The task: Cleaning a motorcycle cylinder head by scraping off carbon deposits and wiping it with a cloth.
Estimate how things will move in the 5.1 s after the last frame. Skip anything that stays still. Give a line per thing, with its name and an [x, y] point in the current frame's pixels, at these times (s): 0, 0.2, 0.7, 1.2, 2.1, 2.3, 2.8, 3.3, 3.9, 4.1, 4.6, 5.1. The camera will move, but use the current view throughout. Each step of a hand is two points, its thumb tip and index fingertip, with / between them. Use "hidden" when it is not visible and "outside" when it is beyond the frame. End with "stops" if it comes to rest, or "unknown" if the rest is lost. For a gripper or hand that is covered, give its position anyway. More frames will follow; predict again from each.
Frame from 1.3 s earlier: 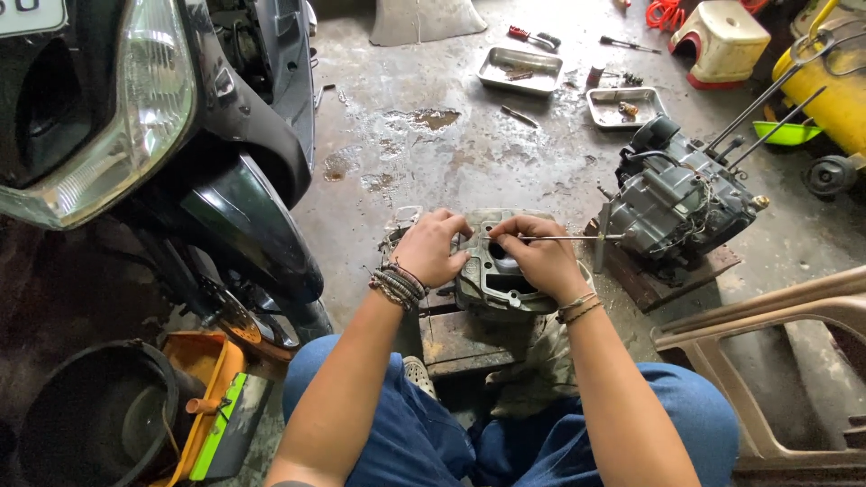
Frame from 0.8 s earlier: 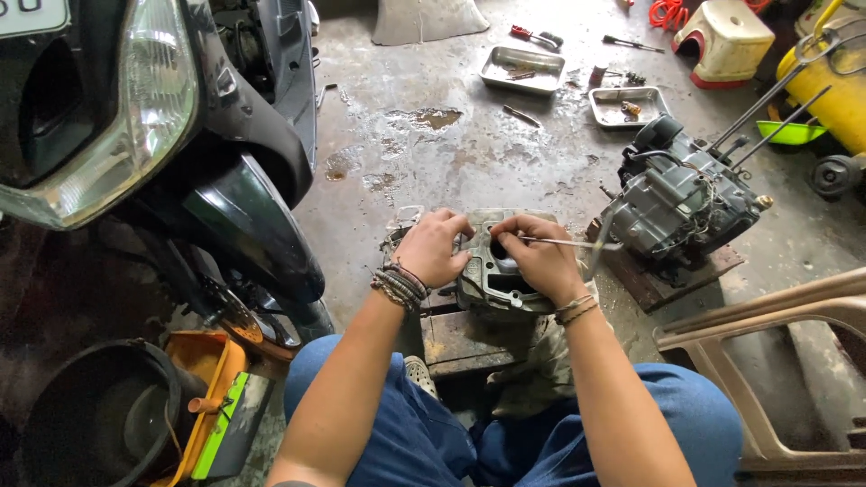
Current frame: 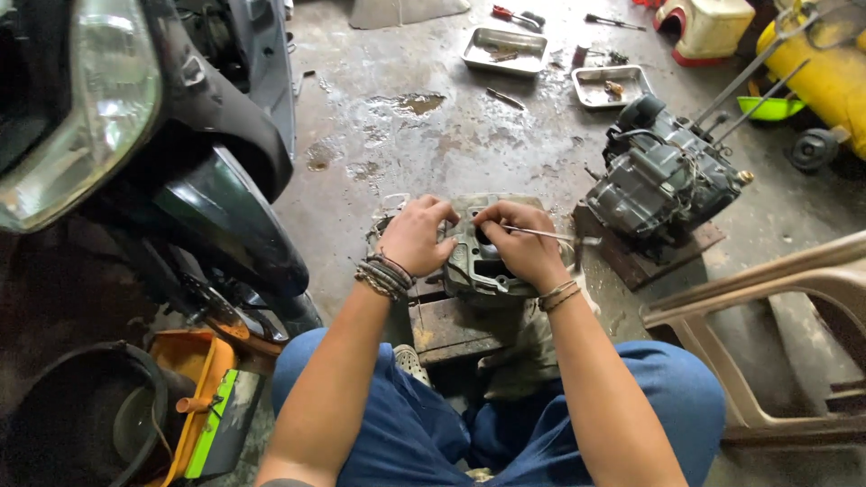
metal T-handle scraper tool: [544, 234] [542, 233] [540, 236] [541, 236] [541, 235] [548, 230] [548, 236] [551, 240] [562, 231] [551, 221] [590, 231] [640, 269]
right hand: [479, 224]/[472, 219] [478, 219]/[471, 215] [479, 221]/[471, 217] [481, 221]/[473, 217] [479, 221]/[470, 215] [481, 223]/[472, 219] [484, 224]/[475, 219] [488, 230]/[476, 228] [492, 226]/[481, 222] [491, 232]/[479, 231] [516, 229]/[502, 219] [558, 266]/[545, 260]

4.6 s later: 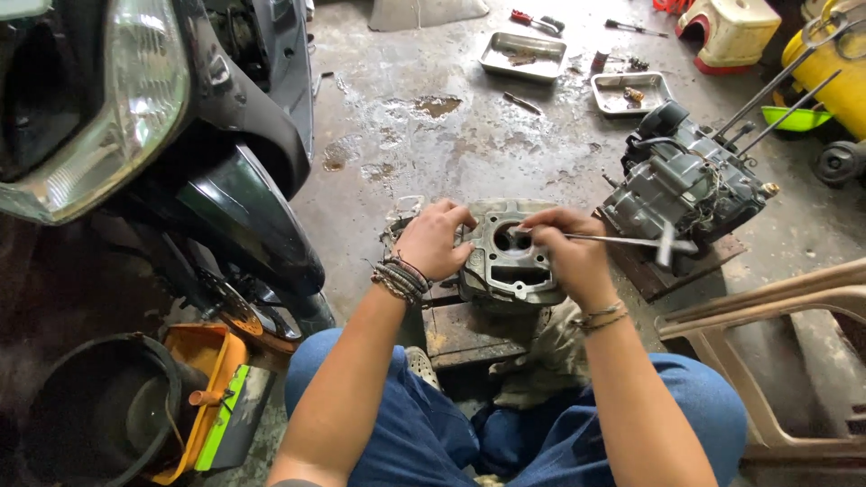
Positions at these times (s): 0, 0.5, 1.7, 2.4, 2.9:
metal T-handle scraper tool: [612, 239] [662, 281] [634, 286] [638, 296] [631, 357]
left hand: [473, 247]/[473, 229] [472, 248]/[472, 230] [516, 304]/[516, 283] [500, 290]/[497, 273] [519, 295]/[512, 282]
right hand: [535, 235]/[521, 225] [576, 275]/[564, 267] [552, 291]/[544, 283] [556, 292]/[548, 284] [572, 300]/[563, 294]

